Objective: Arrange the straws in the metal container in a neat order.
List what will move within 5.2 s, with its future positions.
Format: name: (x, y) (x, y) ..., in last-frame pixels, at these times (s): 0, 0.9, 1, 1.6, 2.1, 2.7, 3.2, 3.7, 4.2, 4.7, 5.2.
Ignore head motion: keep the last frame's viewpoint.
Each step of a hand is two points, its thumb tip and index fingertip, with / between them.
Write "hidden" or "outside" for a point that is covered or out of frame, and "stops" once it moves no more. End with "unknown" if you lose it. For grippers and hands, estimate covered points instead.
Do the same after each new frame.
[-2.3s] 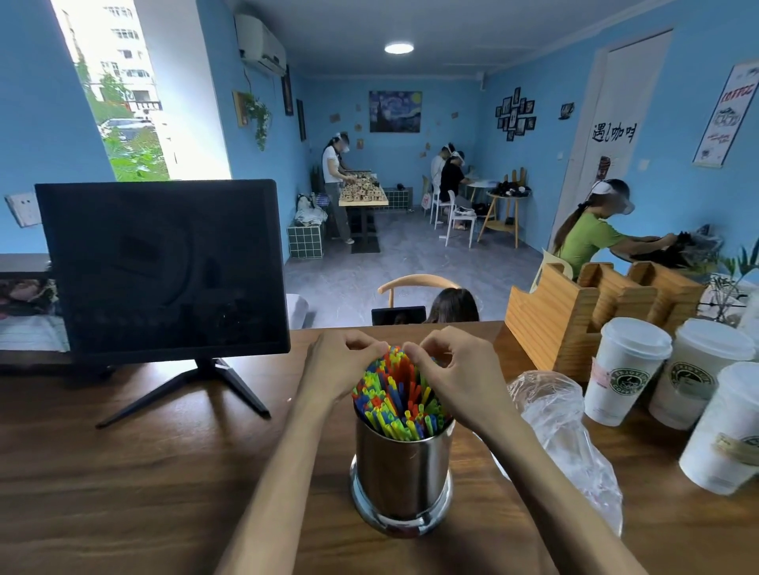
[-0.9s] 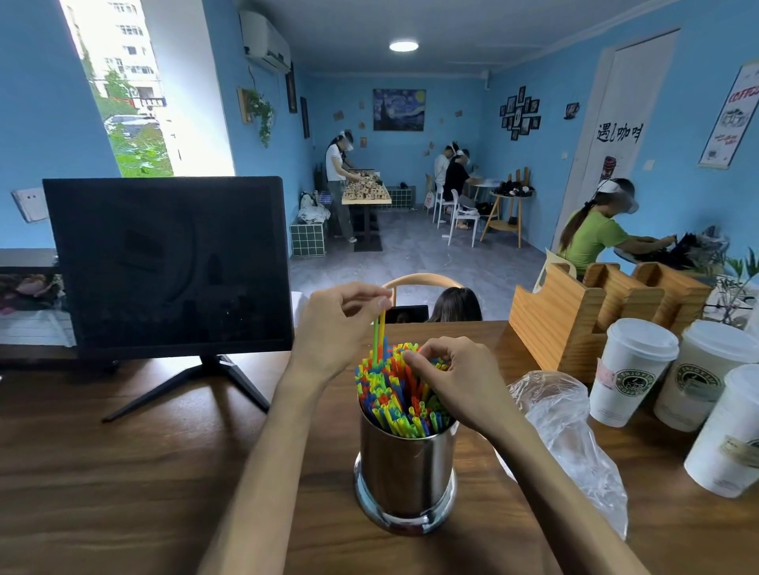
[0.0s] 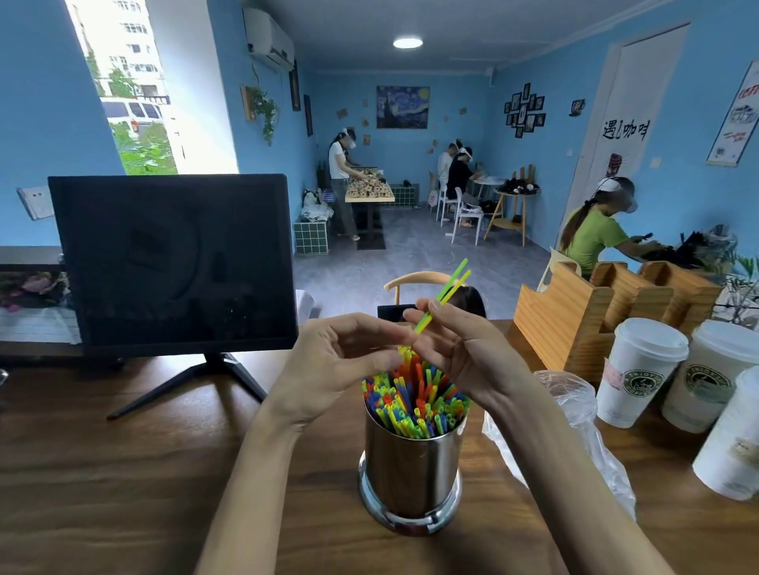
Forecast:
green and yellow straw pair: (439, 301) (426, 325) (422, 337) hidden hidden hidden hidden hidden hidden hidden hidden
red and blue straw pair: hidden hidden hidden (377, 337) (371, 289) (435, 289) (448, 307) hidden hidden hidden hidden
left hand: (397, 363)/(403, 335) (391, 344)/(387, 332) (386, 340)/(384, 328) (376, 289)/(381, 274) (313, 236)/(305, 222) (361, 326)/(356, 318) (380, 353)/(384, 345) (389, 361)/(399, 354) (372, 350)/(375, 349) (368, 338)/(368, 337) (375, 335)/(380, 331)
right hand: (427, 304)/(413, 307) (417, 349)/(424, 271) (414, 340)/(413, 298) (397, 342)/(395, 338) (409, 338)/(401, 333) (474, 265)/(463, 259) (454, 269)/(455, 244) (406, 347)/(410, 356) (412, 348)/(404, 346) (395, 339)/(392, 344) (424, 279)/(424, 282)

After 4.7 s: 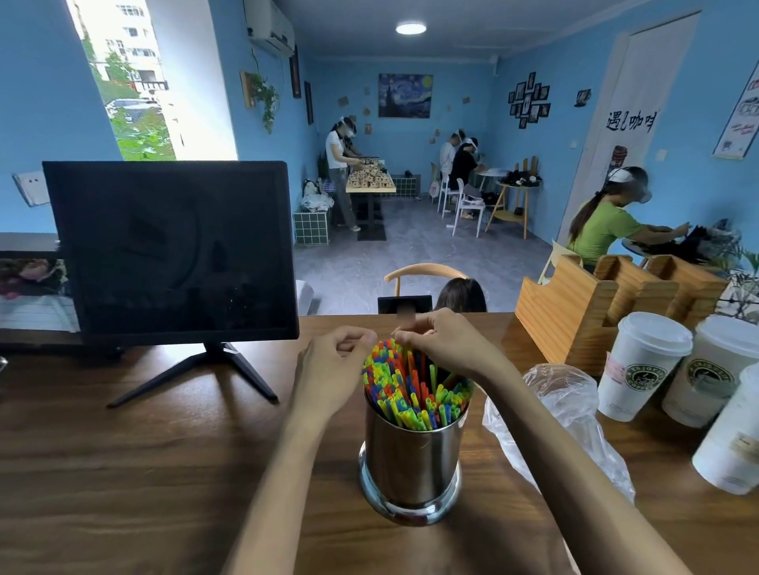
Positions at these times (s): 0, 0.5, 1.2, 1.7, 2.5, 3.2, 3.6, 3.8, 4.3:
single yellow straw: hidden (416, 316) (361, 303) hidden hidden hidden hidden hidden hidden
bunch of blue and yellow straws: hidden hidden hidden hidden hidden hidden (408, 393) (396, 347) (379, 288)
left hand: (369, 329)/(369, 328) (377, 326)/(382, 323) (343, 268)/(338, 251) (415, 350)/(412, 351) (410, 421)/(404, 393) (416, 410)/(413, 387) (413, 382)/(415, 367) (384, 306)/(379, 286) (314, 257)/(305, 246)
right hand: (396, 330)/(394, 336) (428, 270)/(427, 273) (420, 360)/(424, 359) (419, 356)/(415, 354) (413, 359)/(410, 349) (415, 361)/(409, 350) (413, 361)/(410, 352) (415, 359)/(411, 354) (462, 323)/(453, 320)

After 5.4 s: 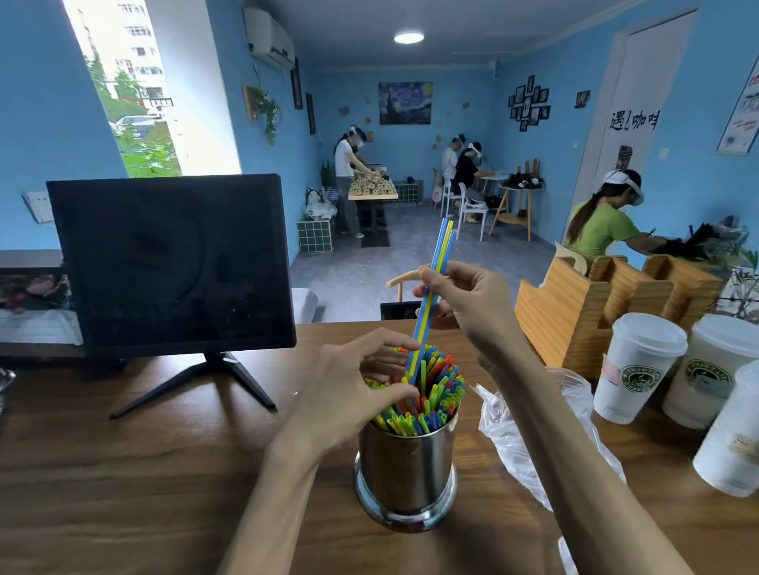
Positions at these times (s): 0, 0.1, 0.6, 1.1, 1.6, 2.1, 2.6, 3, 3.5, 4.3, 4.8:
bunch of blue and yellow straws: (429, 296) (425, 300) (423, 292) (394, 336) hidden hidden hidden hidden hidden hidden hidden
bunch of green, yellow and blue straws: hidden hidden hidden hidden hidden hidden hidden hidden hidden (409, 400) (408, 381)
left hand: (421, 391)/(420, 343) (418, 382)/(419, 344) (413, 373)/(400, 325) (395, 315)/(390, 274) (401, 354)/(425, 344) (421, 445)/(396, 408) (423, 440)/(406, 399) (425, 440)/(414, 401) (424, 432)/(419, 404) (413, 383)/(409, 370) (404, 348)/(405, 337)
right hand: (427, 269)/(423, 276) (420, 273)/(417, 278) (409, 295)/(411, 286) (384, 371)/(409, 370) (390, 364)/(392, 316) (393, 361)/(391, 332) (393, 360)/(391, 335) (392, 360)/(390, 338) (393, 362)/(391, 340) (393, 360)/(391, 343) (425, 329)/(397, 323)

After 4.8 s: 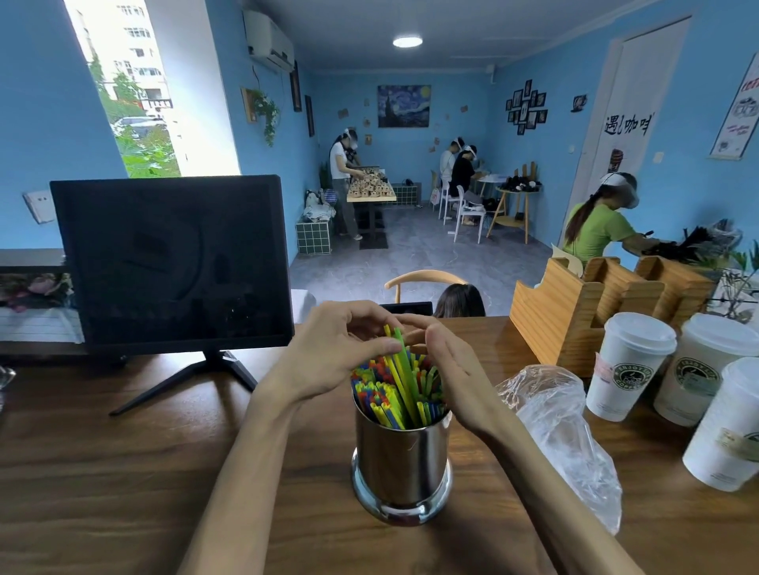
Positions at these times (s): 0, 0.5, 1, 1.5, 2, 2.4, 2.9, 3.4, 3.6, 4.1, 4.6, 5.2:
bunch of green, yellow and blue straws: (404, 376) (382, 310) (380, 286) (402, 294) (416, 298) (415, 308) (416, 321) (403, 331) (397, 350) hidden hidden hidden
left hand: (400, 344)/(401, 333) (364, 263)/(366, 248) (313, 271)/(308, 261) (352, 333)/(344, 325) (396, 294)/(390, 274) (415, 282)/(417, 256) (413, 296)/(410, 278) (408, 304)/(413, 286) (408, 328)/(410, 318) (406, 346)/(415, 327) (369, 338)/(386, 318) (358, 352)/(355, 314)
right hand: (420, 325)/(394, 320) (381, 365)/(384, 360) (429, 304)/(414, 309) (413, 273)/(396, 281) (405, 292)/(404, 292) (395, 293)/(394, 291) (402, 302)/(395, 308) (387, 340)/(381, 313) (384, 358)/(380, 340) (392, 352)/(393, 296) (404, 361)/(387, 342) (394, 366)/(380, 360)

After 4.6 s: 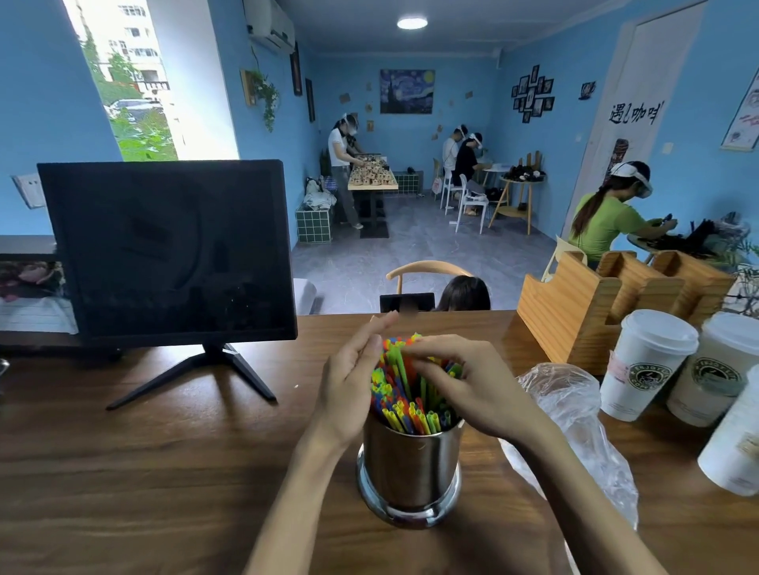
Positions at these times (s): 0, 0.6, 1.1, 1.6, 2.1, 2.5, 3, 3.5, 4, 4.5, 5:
red and yellow straw pair: hidden hidden hidden (374, 343) (380, 255) (442, 289) (447, 298) (451, 274) (421, 333) hidden hidden
left hand: (378, 336)/(397, 314) (367, 350)/(363, 310) (387, 335)/(389, 332) (379, 311)/(383, 305) (348, 204)/(338, 178) (363, 283)/(356, 276) (404, 369)/(401, 334) (373, 320)/(367, 304) (382, 333)/(386, 317) (383, 335)/(384, 333) (392, 294)/(393, 275)
right hand: (415, 360)/(398, 340) (406, 366)/(390, 359) (433, 340)/(418, 338) (432, 341)/(418, 341) (426, 342)/(413, 339) (446, 286)/(421, 288) (445, 271)/(431, 290) (436, 272)/(431, 281) (406, 332)/(406, 291) (413, 338)/(403, 344) (407, 341)/(402, 333)

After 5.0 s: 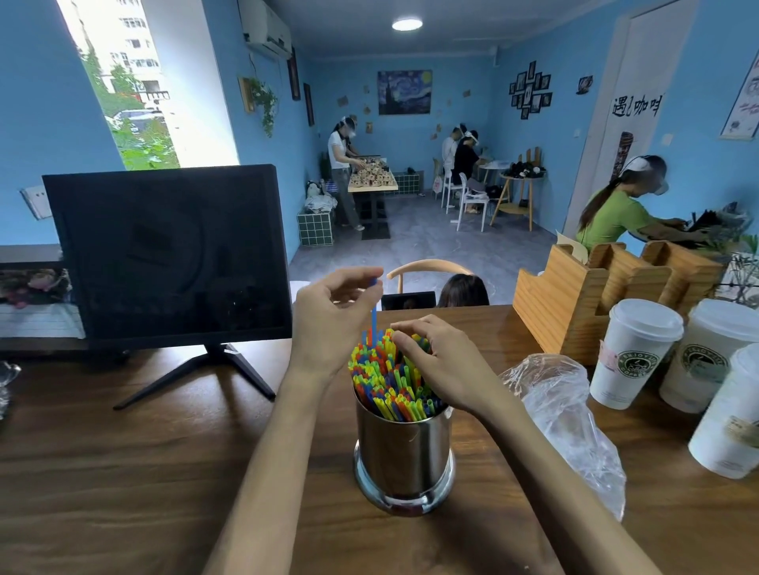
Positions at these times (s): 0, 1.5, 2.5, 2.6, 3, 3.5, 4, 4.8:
green and yellow straw pair: hidden hidden hidden hidden (383, 315) (409, 298) (455, 262) hidden
left hand: (378, 289)/(379, 270) (363, 334)/(362, 323) (395, 321)/(393, 324) (396, 313)/(394, 317) (393, 260)/(391, 250) (394, 314)/(390, 297) (394, 324)/(392, 313) (390, 322)/(391, 314)
right hand: (395, 334)/(392, 327) (405, 329)/(412, 329) (417, 330)/(412, 326) (417, 332)/(411, 328) (414, 330)/(412, 322) (418, 281)/(387, 308) (436, 277)/(432, 282) (416, 333)/(416, 324)

